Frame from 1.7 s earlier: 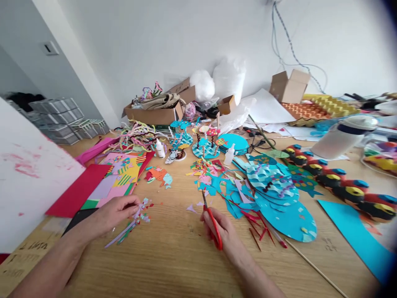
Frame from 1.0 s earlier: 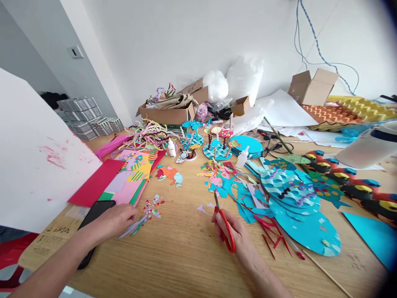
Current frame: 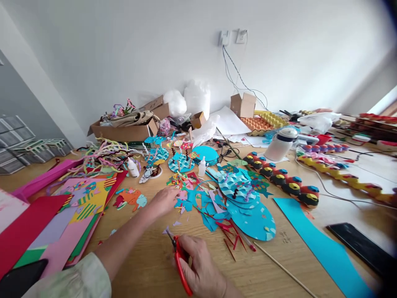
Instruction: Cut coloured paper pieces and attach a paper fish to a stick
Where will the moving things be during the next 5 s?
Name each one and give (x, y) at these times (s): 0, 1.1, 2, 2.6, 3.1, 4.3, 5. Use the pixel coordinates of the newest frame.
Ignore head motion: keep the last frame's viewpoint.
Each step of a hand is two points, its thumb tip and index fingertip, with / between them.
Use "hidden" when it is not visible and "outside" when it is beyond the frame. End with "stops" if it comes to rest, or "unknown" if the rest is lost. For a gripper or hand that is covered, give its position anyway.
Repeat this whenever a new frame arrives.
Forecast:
red-handled scissors: (179, 260) (174, 257) (186, 252) (184, 253) (183, 244) (182, 240) (195, 224)
lilac paper piece: (215, 201) (215, 201) (218, 205) (203, 177) (167, 193) (169, 206) (170, 210)
left hand: (176, 199)/(181, 200) (182, 194)/(182, 198) (216, 200)/(217, 204) (203, 176)/(201, 176) (168, 195)/(164, 191) (174, 211)/(172, 211) (176, 216)/(175, 215)
right hand: (175, 257)/(183, 264) (173, 259)/(181, 262) (183, 256)/(196, 258) (181, 254)/(192, 258) (177, 236)/(178, 249) (176, 228)/(175, 244) (182, 225)/(187, 224)

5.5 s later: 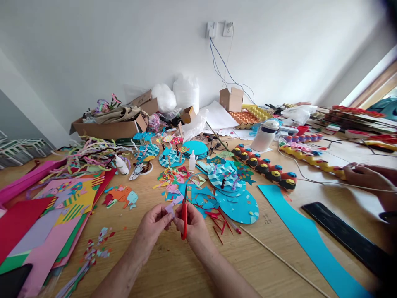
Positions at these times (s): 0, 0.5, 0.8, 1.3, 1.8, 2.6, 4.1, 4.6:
red-handled scissors: (185, 215) (184, 215) (187, 213) (177, 226) (173, 233) (173, 232) (174, 232) (178, 227)
lilac paper piece: (170, 208) (166, 209) (174, 214) (159, 199) (159, 197) (160, 199) (164, 210) (163, 212)
left hand: (177, 215)/(174, 217) (171, 212)/(170, 217) (178, 222)/(172, 226) (161, 204)/(158, 211) (163, 202)/(161, 209) (163, 203)/(162, 211) (166, 210)/(168, 215) (165, 212)/(164, 219)
right hand: (170, 218)/(177, 214) (171, 218)/(177, 214) (174, 217)/(181, 214) (171, 220)/(173, 232) (167, 228)/(168, 240) (167, 226)/(172, 240) (166, 223)/(167, 239) (169, 219)/(168, 232)

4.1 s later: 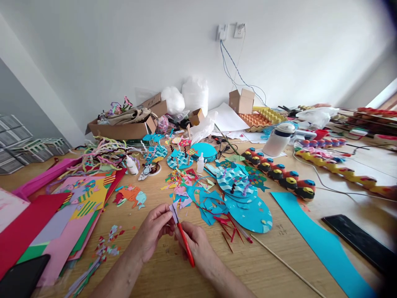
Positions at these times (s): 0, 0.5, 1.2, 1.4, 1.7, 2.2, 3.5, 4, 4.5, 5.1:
red-handled scissors: (183, 236) (187, 230) (190, 224) (191, 223) (192, 223) (186, 231) (192, 223) (190, 224) (181, 239) (180, 239)
lilac paper piece: (173, 213) (172, 214) (176, 222) (176, 219) (177, 218) (168, 210) (177, 219) (169, 212) (163, 204) (165, 204)
left hand: (176, 213)/(176, 218) (174, 214)/(173, 221) (178, 216)/(177, 224) (173, 210)/(174, 218) (182, 221)/(179, 228) (169, 210)/(169, 217) (179, 223)/(176, 230) (175, 217)/(174, 223) (168, 207)/(169, 211) (171, 209)/(171, 215)
right hand: (175, 226)/(175, 242) (178, 222)/(177, 235) (174, 232)/(182, 224) (175, 231)/(183, 223) (177, 228)/(185, 223) (177, 225)/(179, 237) (176, 227)/(185, 224) (176, 228)/(183, 225) (175, 233)/(181, 246) (175, 233)/(181, 245)

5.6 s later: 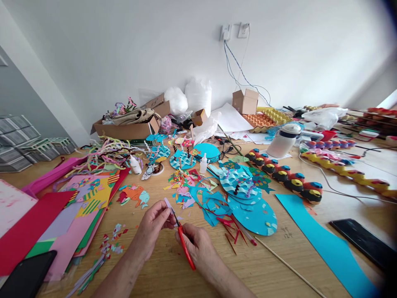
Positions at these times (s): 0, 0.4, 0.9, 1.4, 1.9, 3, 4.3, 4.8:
red-handled scissors: (183, 238) (183, 238) (183, 238) (183, 238) (184, 238) (196, 223) (186, 239) (185, 238)
lilac paper piece: (168, 204) (170, 205) (171, 207) (171, 208) (172, 209) (183, 220) (172, 207) (172, 207)
left hand: (173, 210)/(174, 216) (175, 211)/(177, 216) (177, 214)/(177, 220) (176, 214)/(177, 219) (176, 215)/(178, 220) (177, 220)/(185, 217) (175, 210)/(175, 217) (175, 211)/(175, 216)
right hand: (178, 232)/(186, 245) (178, 231)/(185, 244) (178, 230)/(184, 245) (177, 231)/(183, 247) (177, 230)/(183, 246) (184, 225)/(189, 224) (178, 233)/(183, 246) (178, 231)/(184, 245)

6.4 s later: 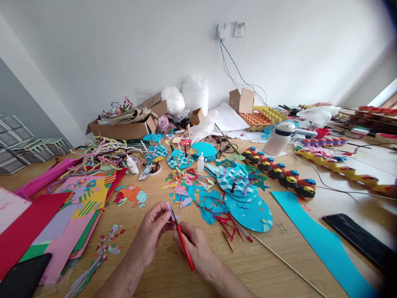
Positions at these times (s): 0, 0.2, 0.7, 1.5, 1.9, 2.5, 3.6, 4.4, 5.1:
red-handled scissors: (182, 238) (182, 238) (183, 234) (182, 235) (183, 240) (190, 235) (200, 216) (205, 209) (206, 210)
lilac paper piece: (169, 209) (169, 209) (149, 216) (73, 286) hidden hidden hidden hidden hidden
lilac paper offcut: (186, 201) (186, 201) (186, 201) (186, 201) (186, 201) (186, 201) (175, 191) (189, 200) (188, 192)
left hand: (173, 212)/(173, 217) (172, 212)/(172, 217) (153, 217)/(149, 224) (73, 275)/(70, 290) (144, 223)/(147, 228) (179, 192)/(183, 195) (181, 193)/(179, 194) (185, 212)/(182, 217) (192, 204)/(190, 209)
right hand: (175, 231)/(182, 245) (175, 230)/(183, 244) (176, 228)/(180, 242) (173, 230)/(178, 245) (176, 233)/(180, 245) (185, 225)/(184, 239) (194, 207)/(193, 217) (192, 211)/(197, 209) (197, 206)/(199, 210)

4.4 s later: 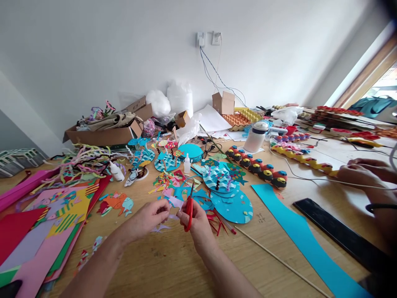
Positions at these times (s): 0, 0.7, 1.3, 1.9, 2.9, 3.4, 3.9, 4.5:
red-handled scissors: (190, 209) (191, 209) (177, 225) (177, 223) (190, 209) (189, 210) (172, 232) (173, 231)
lilac paper offcut: (175, 201) (173, 194) (170, 191) (169, 192) (176, 217) (174, 214) (155, 200) (158, 201)
left hand: (171, 213)/(168, 219) (177, 205)/(176, 210) (172, 196)/(171, 200) (174, 197)/(172, 201) (181, 220)/(176, 225) (178, 219)/(172, 224) (159, 202)/(158, 208) (163, 204)/(162, 209)
right hand: (177, 211)/(183, 209) (182, 206)/(184, 210) (170, 219)/(174, 231) (171, 217)/(174, 230) (177, 211)/(183, 208) (178, 210)/(182, 210) (166, 227)/(173, 238) (167, 226)/(172, 239)

